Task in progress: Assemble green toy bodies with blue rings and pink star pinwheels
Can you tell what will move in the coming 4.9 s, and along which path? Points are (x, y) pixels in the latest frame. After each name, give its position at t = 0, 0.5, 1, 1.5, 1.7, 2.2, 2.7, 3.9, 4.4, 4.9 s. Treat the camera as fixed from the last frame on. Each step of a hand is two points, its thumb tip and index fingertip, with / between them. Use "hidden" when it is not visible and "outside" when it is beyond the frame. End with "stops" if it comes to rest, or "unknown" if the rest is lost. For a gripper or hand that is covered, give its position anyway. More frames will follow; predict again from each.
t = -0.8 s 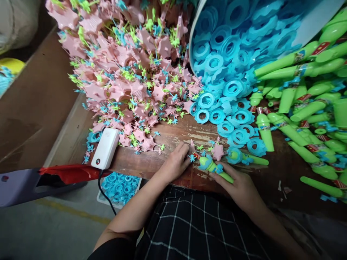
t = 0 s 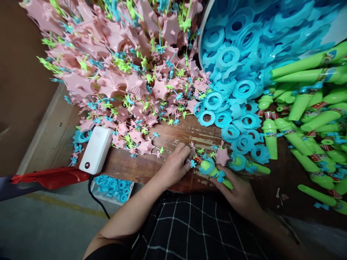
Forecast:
green toy body: (214, 173) (215, 172) (217, 167) (226, 160) stops
pink star pinwheel: (192, 151) (192, 152) (191, 155) (216, 138) stops
green toy body: (270, 136) (270, 136) (270, 136) (271, 133) (293, 135) (217, 181) (200, 171) (229, 178) (225, 183) (224, 184)
blue plastic ring: (207, 118) (207, 118) (207, 118) (206, 122) (200, 128) (212, 169) (193, 165) (221, 170) (217, 175) (216, 176)
pink star pinwheel: (145, 147) (145, 147) (145, 147) (145, 147) (145, 147) (145, 147) (146, 147) (200, 156) (199, 156) (199, 161)
left hand: (187, 160)/(187, 162) (187, 160)/(188, 162) (191, 167)/(197, 148) (207, 132)/(207, 126) (207, 134)/(199, 134) (210, 167)/(205, 144) (152, 155)/(158, 143) (196, 157)/(198, 140) (197, 163)/(204, 149) (199, 164)/(206, 153)
right hand: (215, 179)/(216, 168) (220, 179)/(218, 167) (220, 173)/(218, 163) (270, 138)/(275, 130) (284, 144)/(292, 131) (213, 188)/(208, 174) (203, 179)/(196, 168) (231, 187)/(226, 173) (231, 191)/(224, 176) (230, 191)/(223, 175)

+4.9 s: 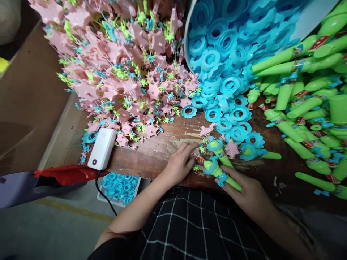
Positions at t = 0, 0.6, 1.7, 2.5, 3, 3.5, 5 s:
green toy body: (219, 173) (216, 170) (215, 165) hidden hidden hidden hidden
blue plastic ring: (211, 167) (210, 165) (205, 161) hidden hidden hidden hidden
green toy body: (323, 185) (323, 185) (323, 185) (323, 185) (329, 181) (316, 178) (232, 174)
blue plastic ring: hidden hidden hidden hidden (225, 150) (211, 148) (223, 168)
left hand: (194, 156)/(200, 145) (194, 157)/(201, 146) (178, 133)/(192, 127) (236, 145)/(235, 140) (225, 160)/(223, 157) (206, 130)/(209, 137) (202, 158)/(206, 145)
right hand: (224, 179)/(218, 166) (222, 176)/(215, 165) (223, 163)/(220, 148) unknown

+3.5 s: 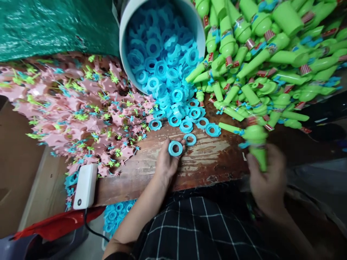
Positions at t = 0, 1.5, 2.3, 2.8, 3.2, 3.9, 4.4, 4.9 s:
green toy body: (257, 143) (201, 165) (197, 169) (179, 167) (180, 147) stops
blue plastic ring: (175, 149) (187, 162) (183, 166) (166, 164) (168, 149) stops
pink star pinwheel: hidden (172, 158) (170, 159) (168, 161) (158, 151) (156, 147) stops
green toy body: (239, 131) (239, 131) (239, 131) (239, 131) (239, 131) (235, 151) (193, 162) (164, 175)
blue plastic ring: (190, 139) (190, 139) (190, 139) (190, 139) (190, 139) (181, 141) (172, 143) (167, 166)
left hand: (169, 135)/(174, 140) (178, 160)/(176, 148) (179, 164)/(176, 148) (177, 163)/(176, 147) (173, 153)/(168, 140) (192, 137)/(195, 138) (161, 133)/(171, 135) (162, 158)/(155, 141)
right hand: (248, 156)/(257, 143) (202, 169)/(198, 159) (201, 173)/(196, 162) (191, 167)/(191, 165) (206, 152)/(207, 143) (229, 152)/(232, 147) (206, 169)/(202, 160) (176, 181)/(185, 190)

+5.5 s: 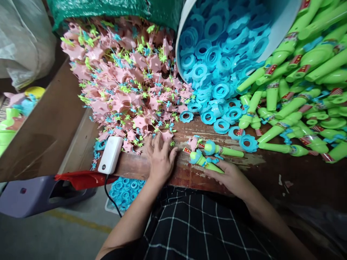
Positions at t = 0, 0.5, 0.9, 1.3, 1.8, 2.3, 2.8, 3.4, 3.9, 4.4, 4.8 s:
green toy body: (205, 162) (208, 163) (210, 159) (215, 166) (224, 167) (217, 168) (215, 167) (213, 168) (209, 168) (217, 161) (226, 159)
blue plastic ring: (196, 157) (198, 158) (201, 154) (205, 162) (213, 161) (207, 163) (206, 162) (204, 164) (201, 162) (207, 157) (216, 151)
pink star pinwheel: (167, 135) (165, 132) (156, 118) (189, 150) (187, 152) (190, 154) (189, 153) (188, 153) (189, 153) (193, 149) (201, 141)
left hand: (175, 148)/(172, 142) (166, 134)/(166, 127) (162, 122)/(161, 121) (184, 151)/(189, 138) (188, 156)/(189, 141) (192, 157)/(196, 145) (192, 158)/(195, 144) (191, 157)/(194, 143) (192, 158)/(194, 142) (194, 157)/(195, 139) (192, 126)/(195, 108)
right hand: (204, 169)/(202, 166) (207, 169)/(205, 160) (209, 166)/(207, 158) (216, 170)/(213, 161) (224, 170)/(222, 161) (219, 172)/(217, 162) (217, 171)/(214, 161) (218, 173)/(213, 159) (215, 172)/(212, 162) (218, 164)/(214, 153) (281, 153)/(270, 144)

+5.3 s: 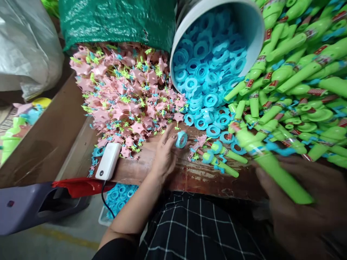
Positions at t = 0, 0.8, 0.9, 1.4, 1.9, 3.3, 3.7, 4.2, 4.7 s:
green toy body: (245, 158) (200, 172) (198, 174) (195, 159) (204, 167) (204, 168) (208, 164) (212, 159) (212, 159)
blue plastic ring: (181, 139) (191, 163) (189, 163) (185, 154) (194, 161) (196, 164) (200, 161) (205, 153) (205, 153)
pink star pinwheel: hidden hidden hidden (134, 135) (180, 155) (185, 158) (184, 154) (192, 143) (192, 143)
green toy body: (264, 132) (264, 132) (264, 132) (264, 132) (264, 132) (264, 132) (264, 132) (264, 132) (266, 152)
blue plastic ring: hidden hidden hidden (189, 120) (189, 120) (189, 120) (189, 120) (190, 116) (183, 140)
left hand: (178, 135)/(175, 124) (195, 168)/(191, 138) (182, 159)/(179, 135) (142, 130)/(139, 128) (181, 159)/(182, 146) (187, 161)/(188, 149) (188, 160)/(186, 143) (190, 123)/(195, 111) (180, 137)/(184, 131)

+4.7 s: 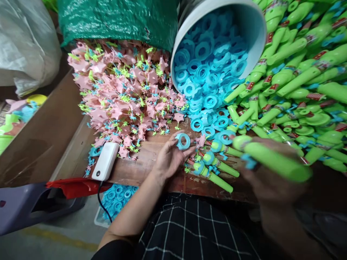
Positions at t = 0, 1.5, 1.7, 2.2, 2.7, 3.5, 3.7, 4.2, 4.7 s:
green toy body: (266, 155) (187, 161) (193, 161) (205, 172) (203, 174) (201, 174) (202, 174) (196, 169) (214, 170)
blue plastic ring: (183, 142) (180, 157) (185, 155) (196, 167) (196, 169) (194, 168) (195, 169) (190, 164) (204, 165)
pink star pinwheel: hidden (141, 128) (160, 141) (181, 157) (179, 159) (179, 159) (180, 159) (179, 157) (185, 157)
left hand: (180, 139)/(184, 132) (150, 124)/(143, 126) (163, 143)/(157, 138) (181, 161)/(185, 148) (183, 162)/(185, 148) (182, 162)/(184, 147) (183, 162)/(183, 148) (183, 162)/(183, 146) (178, 155)/(177, 139)
right hand: (233, 160)/(254, 139) (186, 166)/(185, 162) (192, 161)/(187, 162) (205, 175)/(203, 167) (202, 177)/(200, 168) (204, 180)/(201, 167) (204, 180)/(201, 168) (198, 171)/(200, 166) (213, 171)/(216, 165)

